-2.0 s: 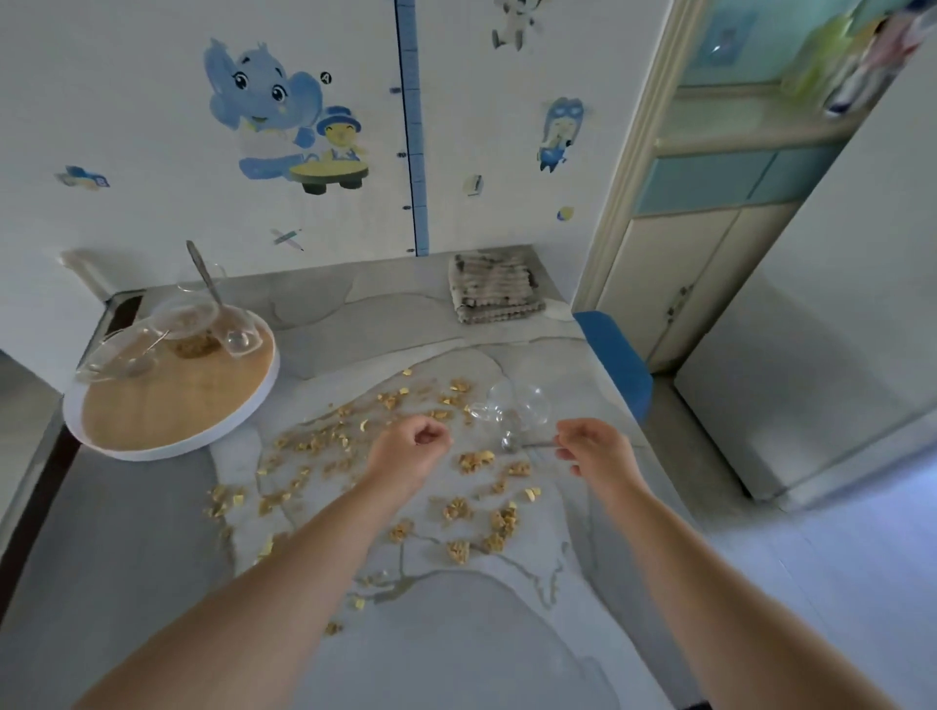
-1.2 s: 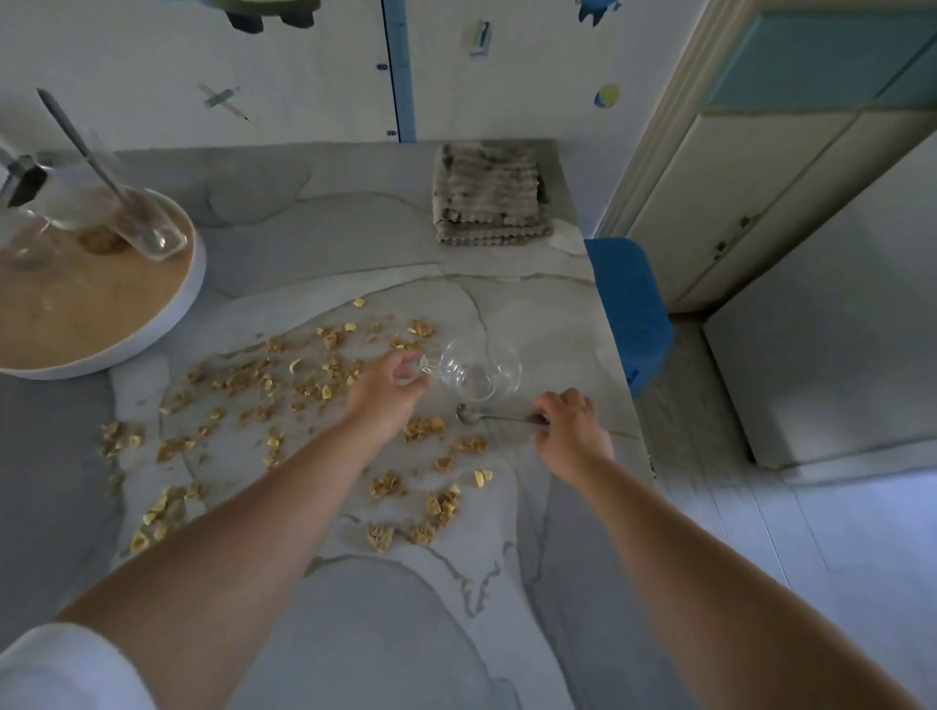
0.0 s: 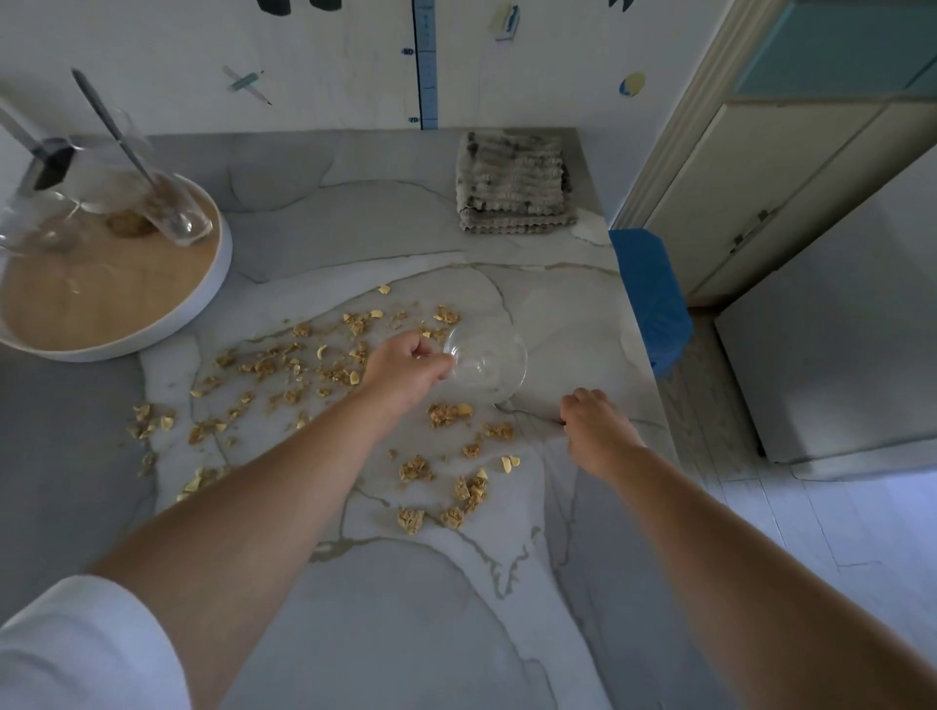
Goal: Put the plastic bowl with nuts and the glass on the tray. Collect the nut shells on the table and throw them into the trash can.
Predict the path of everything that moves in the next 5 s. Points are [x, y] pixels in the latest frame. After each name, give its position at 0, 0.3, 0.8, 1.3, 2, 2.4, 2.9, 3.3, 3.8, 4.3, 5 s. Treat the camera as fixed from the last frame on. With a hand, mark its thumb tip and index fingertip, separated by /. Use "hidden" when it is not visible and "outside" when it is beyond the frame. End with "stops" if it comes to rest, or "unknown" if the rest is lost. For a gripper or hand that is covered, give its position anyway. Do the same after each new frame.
clear glass cup with handle: [485, 362] [468, 374] [433, 385] [363, 396] [100, 351] [62, 305] [112, 252] stops
small metal spoon: [536, 414] [542, 412] [515, 367] [406, 392] [141, 352] [92, 303] [138, 250] [137, 243] [128, 242] stops
left hand: [452, 364]/[437, 367] [423, 376]/[410, 382] [391, 386]/[378, 396] [323, 402]/[303, 414] [64, 361]/[21, 374] [32, 314]/[12, 326] [92, 266]/[79, 268] [77, 250]/[77, 268] [14, 296]/[27, 293] [88, 439]/[83, 444] [97, 521]/[132, 533]
right hand: [574, 424]/[566, 410] [594, 421]/[582, 403] [557, 378]/[551, 368] [447, 373]/[428, 365] [164, 353]/[156, 343] [106, 302]/[113, 298] [130, 248]/[142, 244] [118, 251]/[132, 245] [193, 310]/[204, 297] [238, 470]/[238, 458] [235, 535]/[238, 533]

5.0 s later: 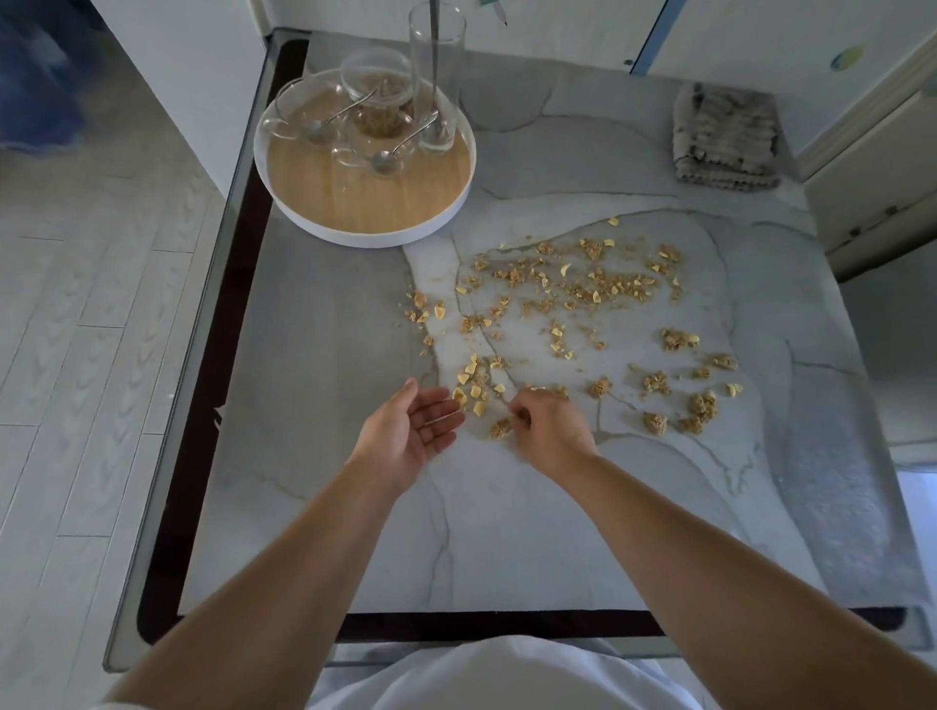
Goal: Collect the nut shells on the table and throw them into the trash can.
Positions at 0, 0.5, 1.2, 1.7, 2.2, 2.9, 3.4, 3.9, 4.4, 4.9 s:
handful of brown nut shells: hidden [437, 438] [449, 442] [466, 450] [466, 449] [416, 394] [371, 365] [412, 324] [421, 309] [449, 304]
left hand: [415, 383]/[450, 396] [438, 408]/[449, 423] [458, 413]/[470, 419] [471, 418]/[485, 433] [473, 411]/[489, 425] [394, 361]/[431, 372] [367, 341]/[379, 343] [409, 297]/[424, 301] [416, 283]/[427, 285] [449, 276]/[467, 277]
right hand: [522, 413]/[513, 413] [491, 417]/[483, 398] [477, 424]/[479, 408] [527, 453]/[536, 442] [548, 448]/[542, 446] [462, 340]/[461, 339] [415, 291]/[420, 284] [418, 299]/[421, 295] [484, 258]/[474, 245] [461, 284]/[459, 271]

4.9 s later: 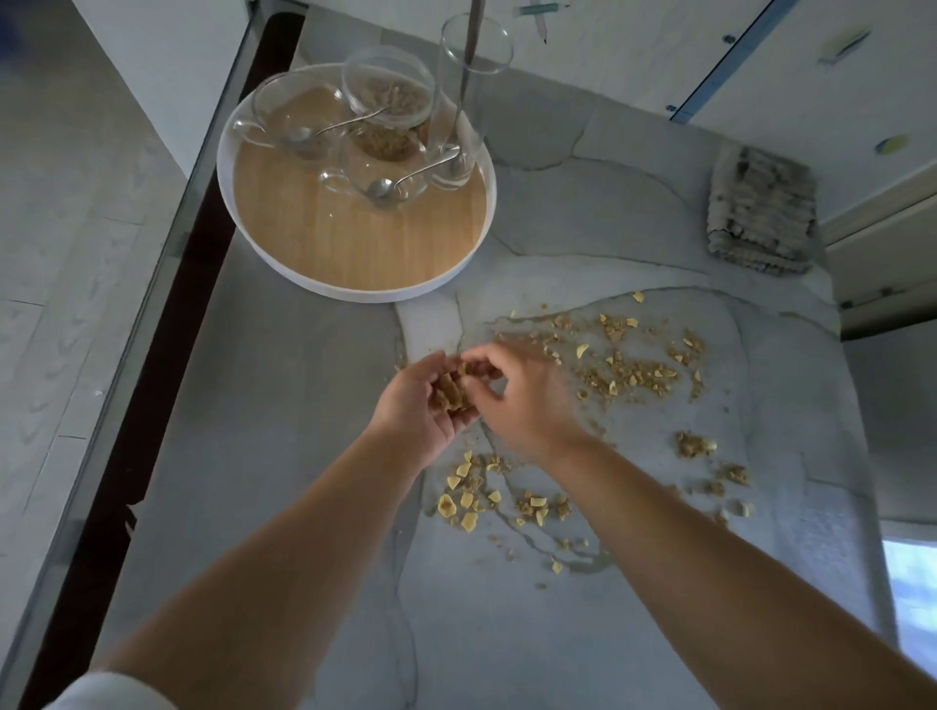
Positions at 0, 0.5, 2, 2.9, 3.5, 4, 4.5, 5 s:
handful of brown nut shells: [448, 392] [458, 390] [505, 385] [541, 374] [590, 427] [598, 473] [589, 511] [508, 513]
left hand: [451, 356]/[474, 363] [460, 355]/[490, 367] [501, 355]/[528, 361] [535, 340]/[566, 351] [594, 393]/[615, 410] [596, 430]/[622, 454] [591, 470]/[618, 487] [508, 468]/[541, 482]
right hand: [467, 375]/[467, 359] [527, 353]/[532, 332] [539, 337]/[537, 327] [616, 329]/[606, 328] [659, 409]/[653, 399] [682, 492]/[659, 482] [636, 509]/[642, 501] [618, 509]/[603, 493]

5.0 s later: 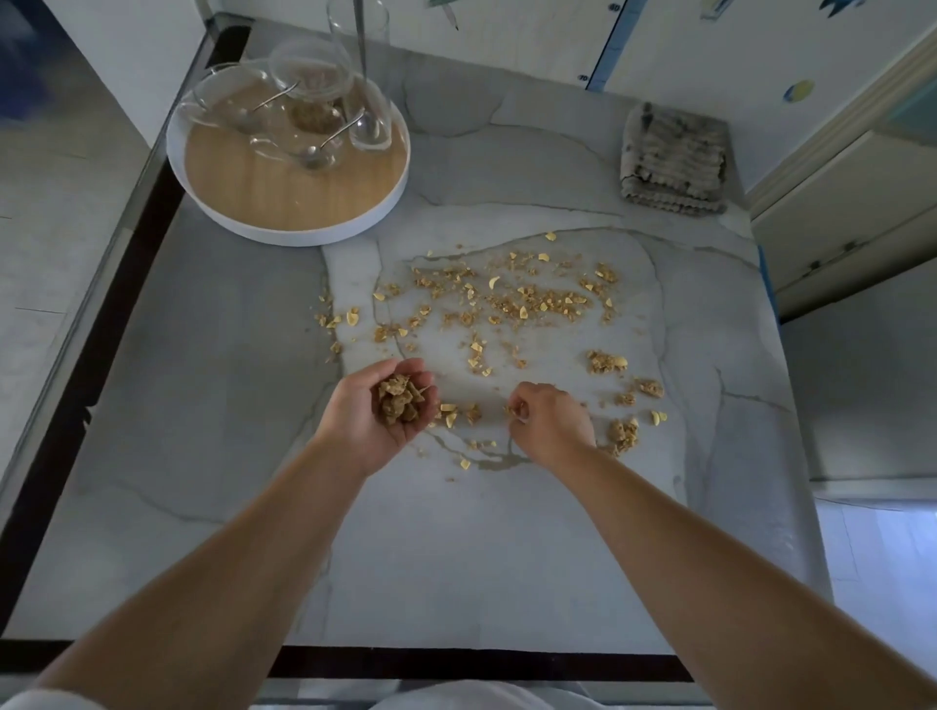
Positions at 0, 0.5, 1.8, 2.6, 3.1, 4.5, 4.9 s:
handful of brown nut shells: [398, 398] [420, 411] [474, 413] [530, 420] [522, 428] [561, 421] [559, 420]
left hand: [400, 362]/[425, 368] [427, 377]/[442, 383] [476, 382]/[496, 391] [534, 390]/[556, 403] [525, 395]/[546, 405] [568, 386]/[592, 397] [562, 389]/[585, 398]
right hand: [520, 412]/[511, 403] [524, 414]/[510, 413] [567, 435]/[561, 427] [616, 448]/[611, 439] [612, 442]/[606, 443] [583, 416]/[579, 395] [634, 440]/[631, 433]

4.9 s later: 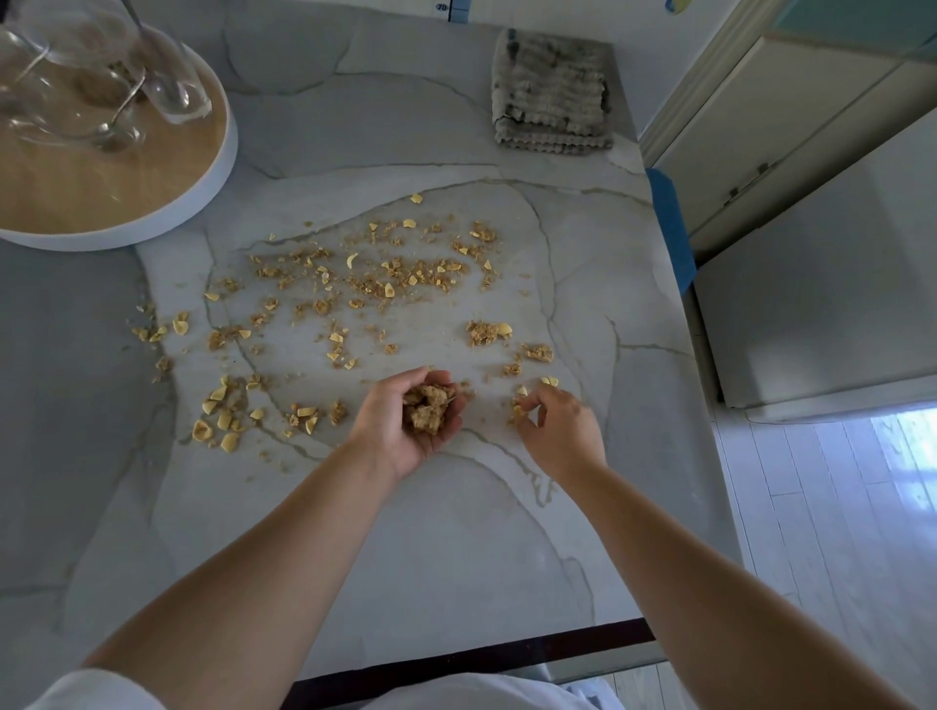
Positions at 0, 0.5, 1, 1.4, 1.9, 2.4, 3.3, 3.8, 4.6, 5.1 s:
handful of brown nut shells: [429, 407] [433, 414] [425, 406] [435, 394] [435, 373] [429, 362] [424, 336] [428, 318] [406, 301] [413, 360]
small handful of brown nut shells: hidden hidden [523, 372] [568, 364] [550, 350] [541, 330] [516, 309] [532, 309] [503, 225] [543, 334]
left hand: [431, 372]/[452, 380] [435, 378]/[458, 386] [427, 370]/[446, 376] [437, 358]/[456, 366] [435, 339]/[456, 345] [425, 328]/[448, 333] [421, 304]/[445, 307] [424, 287]/[447, 286] [401, 276]/[418, 272] [407, 326]/[430, 327]
right hand: [524, 412]/[523, 405] [520, 414]/[518, 418] [512, 370]/[512, 365] [565, 343]/[562, 347] [526, 352]/[538, 347] [523, 296]/[520, 313] [481, 312]/[490, 313] [514, 277]/[506, 292] [486, 229]/[492, 236] [523, 304]/[524, 309]

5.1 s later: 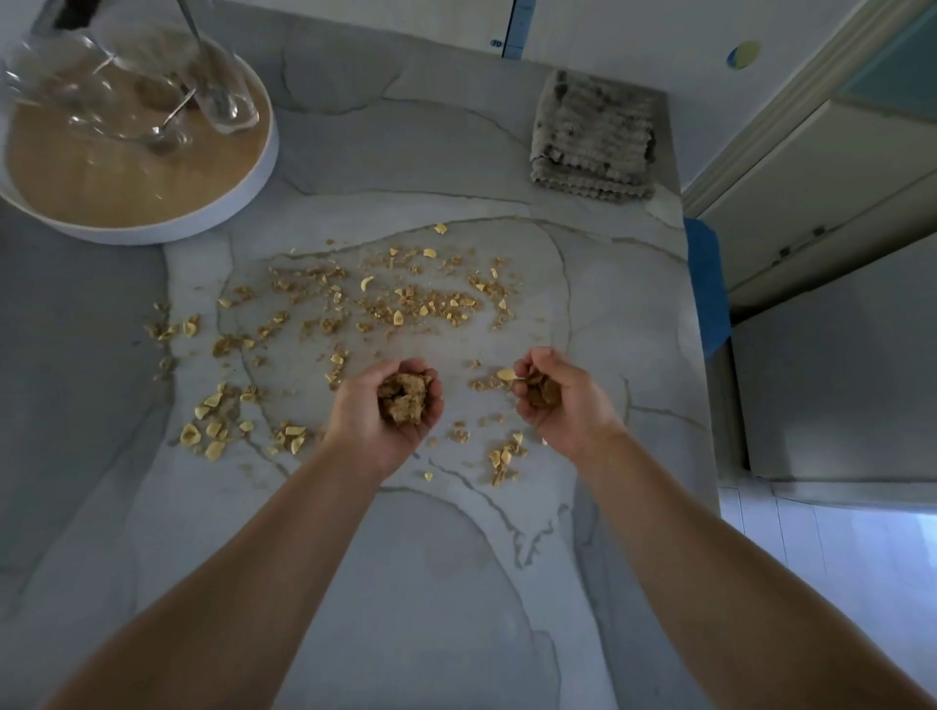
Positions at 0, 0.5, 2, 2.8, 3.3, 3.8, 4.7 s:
handful of brown nut shells: [404, 398] [387, 508] [284, 567] [209, 566] [353, 516] [590, 541] [824, 533]
small handful of brown nut shells: [543, 389] [529, 476] [442, 488] [340, 429] [505, 514] [727, 558] [889, 523]
left hand: [404, 361]/[425, 367] [388, 464]/[406, 474] [288, 512]/[306, 531] [208, 513]/[221, 524] [356, 465]/[375, 481] [590, 490]/[624, 514] [812, 497]/[842, 505]
right hand: [528, 354]/[527, 361] [502, 486]/[492, 474] [411, 449]/[411, 459] [340, 424]/[338, 430] [485, 499]/[498, 475] [715, 509]/[708, 514] [872, 491]/[872, 491]

